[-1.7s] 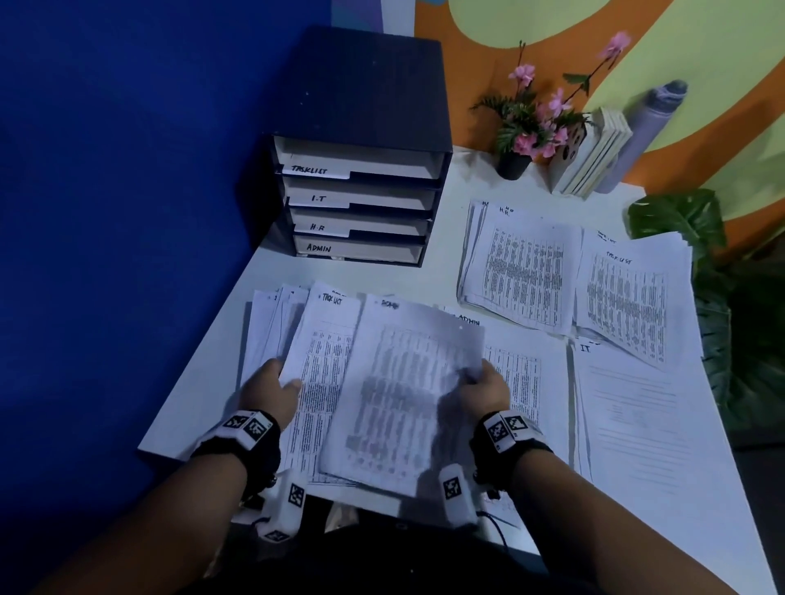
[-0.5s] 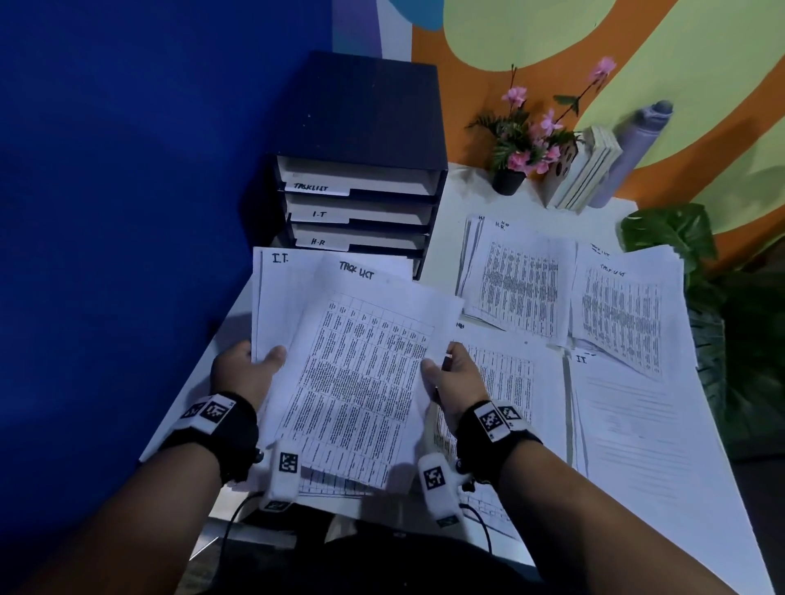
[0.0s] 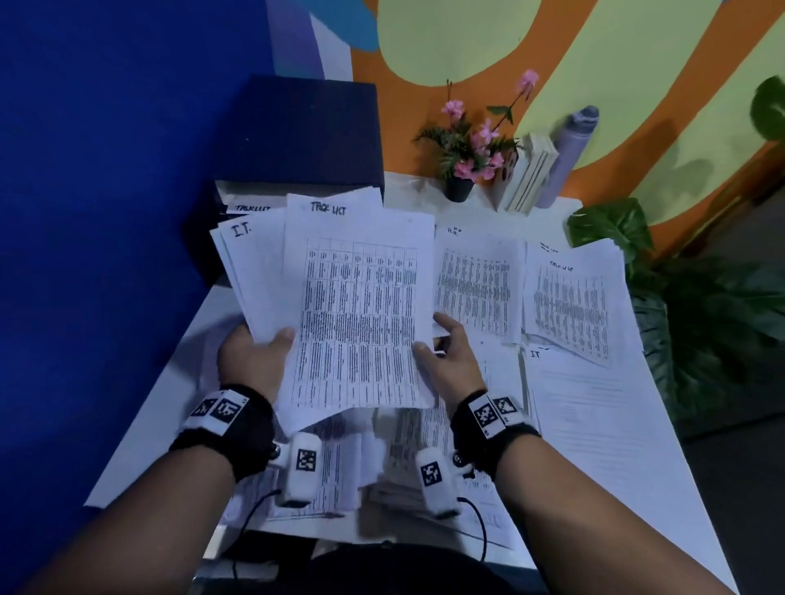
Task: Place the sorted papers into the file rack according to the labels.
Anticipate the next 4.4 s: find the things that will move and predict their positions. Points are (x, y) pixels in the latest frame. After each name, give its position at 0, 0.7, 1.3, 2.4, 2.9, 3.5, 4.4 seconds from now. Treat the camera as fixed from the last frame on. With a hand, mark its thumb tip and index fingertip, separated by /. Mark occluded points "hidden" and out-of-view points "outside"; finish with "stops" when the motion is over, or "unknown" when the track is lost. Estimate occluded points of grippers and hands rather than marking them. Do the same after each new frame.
printed sheet marked TASK LIST: (358, 307) (523, 312) (574, 296) stops
plain sheets marked I.T.: (258, 276) (420, 349) (448, 366) (554, 408) (600, 427) stops
printed sheet marked TASK LIST: hidden (310, 411) (310, 411) (310, 411) (310, 411) (322, 451) (332, 409)
left hand: (288, 328)/(280, 324) (372, 357)/(365, 353) (403, 367)/(388, 363) (373, 368)/(364, 350) (315, 407)/(275, 384) (314, 446)/(280, 404) (239, 405)/(235, 403)
right hand: (419, 341)/(432, 317) (594, 352)/(576, 338) (578, 317)/(587, 301) (617, 392)/(616, 364) (503, 386)/(499, 370) (363, 415)/(368, 408) (400, 383)/(405, 390)

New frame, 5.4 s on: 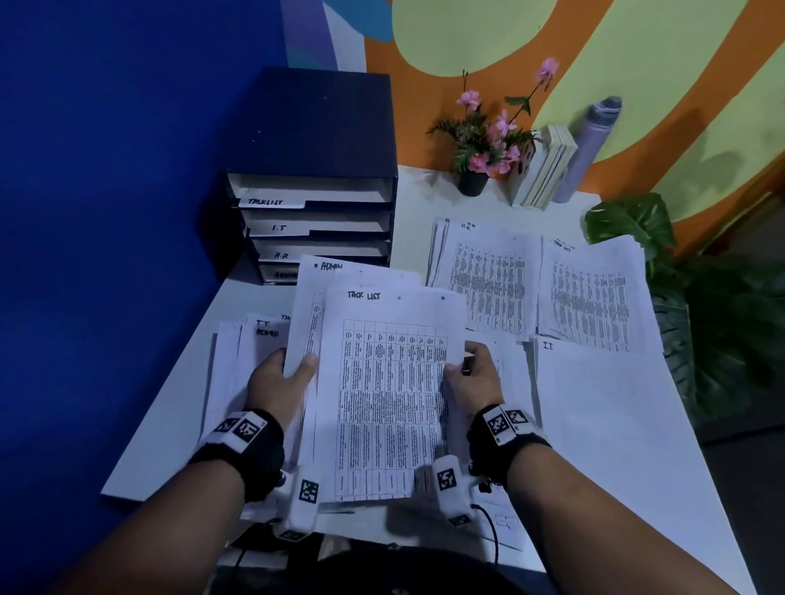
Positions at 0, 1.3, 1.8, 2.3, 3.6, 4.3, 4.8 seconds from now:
printed sheet marked TASK LIST: (390, 393) (592, 292) (587, 295) stops
printed sheet marked ADMIN: (313, 313) (366, 344) (390, 369) (453, 418) (492, 385) hidden hidden
printed sheet marked ADMIN: (260, 350) (260, 350) (260, 350) (260, 350) (376, 424) (472, 405) (472, 405)
plain sheets marked I.T.: hidden hidden hidden hidden (294, 414) (330, 406) (338, 406)
left hand: (311, 355)/(311, 354) (322, 357)/(315, 356) (334, 371)/(331, 366) (314, 394)/(287, 362) (267, 442)/(241, 409) (270, 407)/(261, 402) (259, 404)/(254, 402)
right hand: (452, 363)/(456, 347) (635, 326)/(635, 298) (463, 359)/(456, 353) (495, 403)/(494, 389) (450, 392)/(451, 389) (385, 385)/(402, 379) (400, 392)/(411, 394)

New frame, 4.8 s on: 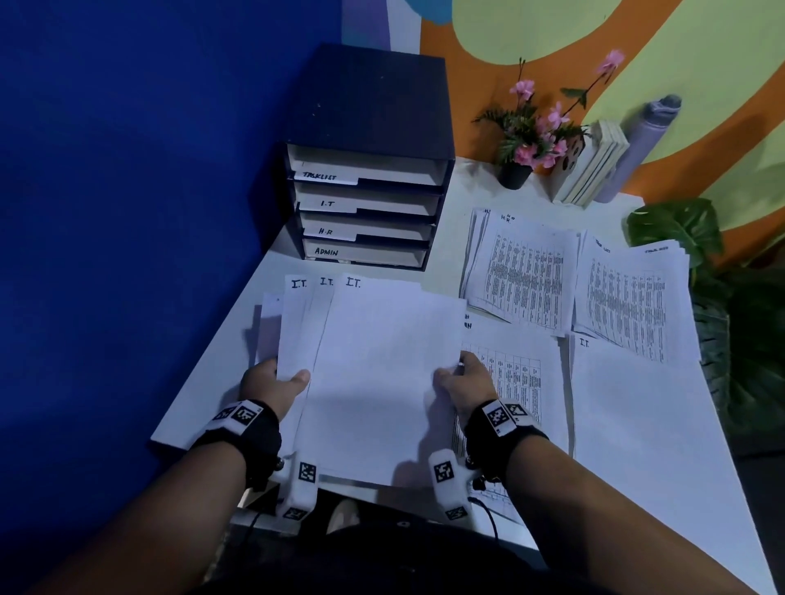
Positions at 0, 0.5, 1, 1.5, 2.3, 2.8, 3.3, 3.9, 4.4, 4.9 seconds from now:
plain sheets marked I.T.: (378, 380) (393, 377) (415, 337) (592, 388) (663, 434) stops
printed sheets marked I.T.: hidden hidden hidden (424, 369) (424, 369) (398, 384) (403, 377) (414, 370) (410, 369) (446, 334)
left hand: (303, 371)/(297, 368) (295, 356)/(295, 366) (348, 324)/(350, 315) (405, 335)/(390, 311) (368, 385)/(333, 359) (329, 377)/(305, 355) (318, 375)/(311, 372) (323, 359)/(312, 354) (338, 350)/(328, 344) (383, 310)/(385, 302)
right hand: (436, 374)/(446, 376) (463, 374)/(467, 378) (470, 325)/(474, 312) (665, 402)/(657, 395) (460, 365)/(462, 364) (424, 383)/(430, 382) (456, 365)/(455, 368) (476, 363)/(474, 358) (466, 371)/(469, 361) (491, 333)/(514, 305)

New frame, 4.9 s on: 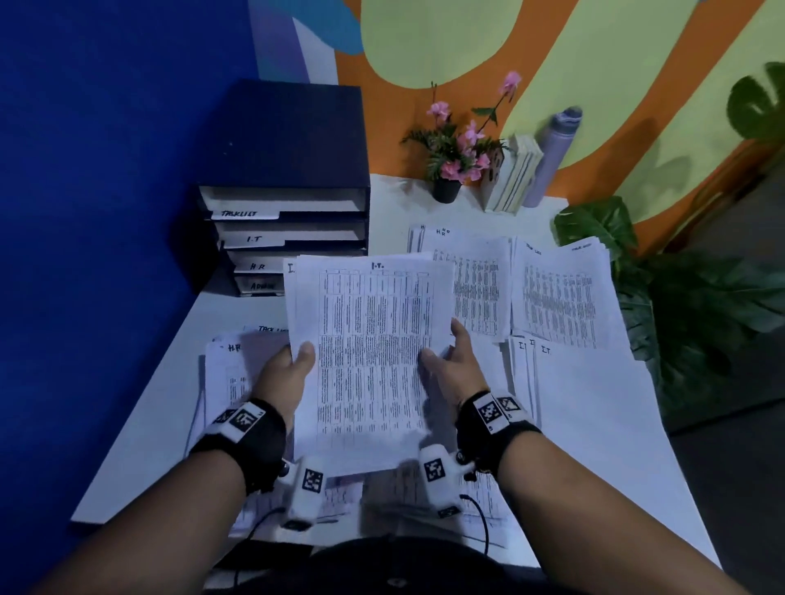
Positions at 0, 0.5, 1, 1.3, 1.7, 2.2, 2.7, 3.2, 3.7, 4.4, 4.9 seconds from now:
printed sheets marked I.T.: (372, 362) (493, 371) (587, 425) (599, 428) stops
printed sheets marked H.R.: (239, 386) (239, 386) (239, 386) (239, 386) (239, 386) (322, 437) (328, 427) (348, 406) (353, 426) (358, 421) (371, 399)
printed sheet marked ADMIN: hidden hidden hidden hidden hidden hidden hidden hidden hidden (266, 379) (284, 362)
left hand: (313, 344)/(318, 334) (383, 360)/(379, 342) (358, 375)/(344, 351) (328, 400)/(301, 370) (340, 434)/(305, 401) (279, 426)/(248, 403) (276, 415)/(267, 412) (256, 408)/(250, 404) (274, 446)/(233, 401) (282, 398)/(272, 399) (281, 372)/(281, 392)
right hand: (425, 351)/(446, 320) (562, 368)/(564, 347) (583, 408)/(595, 368) (533, 429)/(520, 393) (414, 396)/(418, 379) (383, 408)/(388, 408) (393, 398)/(396, 390) (419, 391)/(422, 393) (420, 401)/(419, 409) (413, 406)/(418, 405) (431, 389)/(442, 389)

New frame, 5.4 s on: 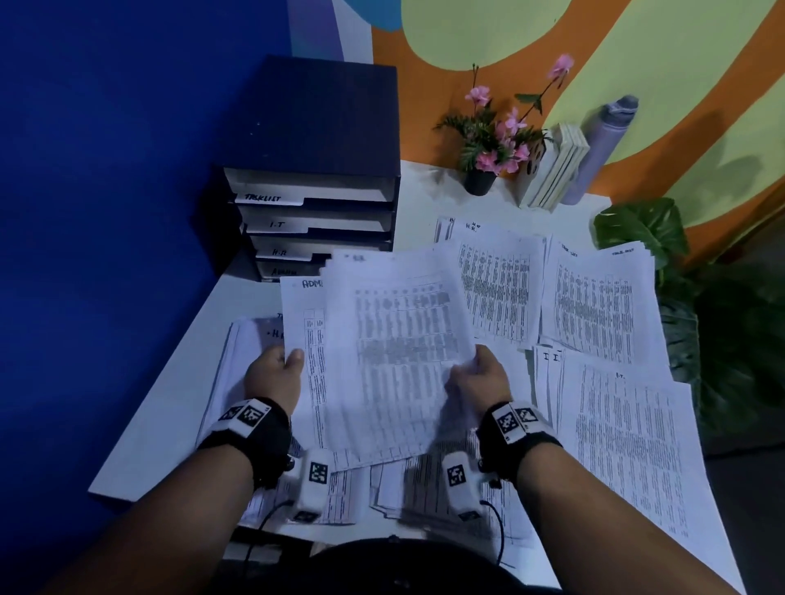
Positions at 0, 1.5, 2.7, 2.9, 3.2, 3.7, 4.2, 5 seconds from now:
printed sheets marked H.R.: (399, 353) (493, 282) stops
printed sheet marked ADMIN: (307, 356) (368, 438) (483, 407) stops
printed sheets marked H.R.: hidden (280, 394) (353, 439) (352, 439) (346, 426) (359, 424) (370, 437) (372, 368)
left hand: (295, 348)/(294, 367) (299, 435)/(245, 386) (272, 442)/(228, 397) (261, 422)/(237, 392) (270, 409)/(259, 403) (253, 402)/(263, 397) (268, 439)/(229, 404) (315, 367)/(309, 348)
right hand: (459, 372)/(458, 364) (422, 395)/(439, 400) (408, 405)/(416, 413) (401, 410)/(407, 416) (398, 400)/(411, 401) (416, 404)/(418, 402) (434, 409)/(434, 412) (432, 355)/(440, 343)

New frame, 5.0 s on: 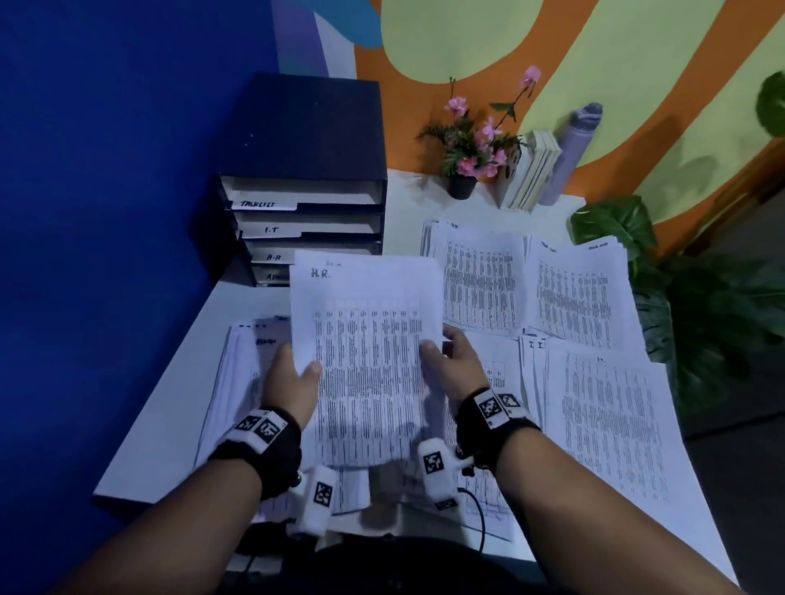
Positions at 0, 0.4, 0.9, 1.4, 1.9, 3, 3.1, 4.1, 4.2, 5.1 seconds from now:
printed sheets marked H.R.: (368, 362) (390, 342) (400, 343) (480, 277) (472, 275) stops
printed sheets marked ADMIN: (260, 374) (260, 374) (260, 374) (260, 374) (260, 374) (336, 425) (336, 426) (342, 419) stops
left hand: (314, 360)/(307, 343) (340, 354)/(339, 341) (351, 347)/(352, 343) (332, 379)/(314, 352) (303, 421)/(265, 401) (261, 411)/(251, 390) (268, 410)/(258, 394) (260, 390)/(243, 380) (250, 393)/(232, 366) (263, 401)/(253, 358)
right hand: (424, 343)/(430, 333) (463, 367)/(459, 364) (472, 376)/(472, 347) (543, 312)/(530, 297) (428, 341)/(423, 337) (393, 393)/(394, 396) (390, 390)/(393, 395) (392, 394)/(397, 384) (395, 394)/(400, 385) (387, 389)/(394, 381)

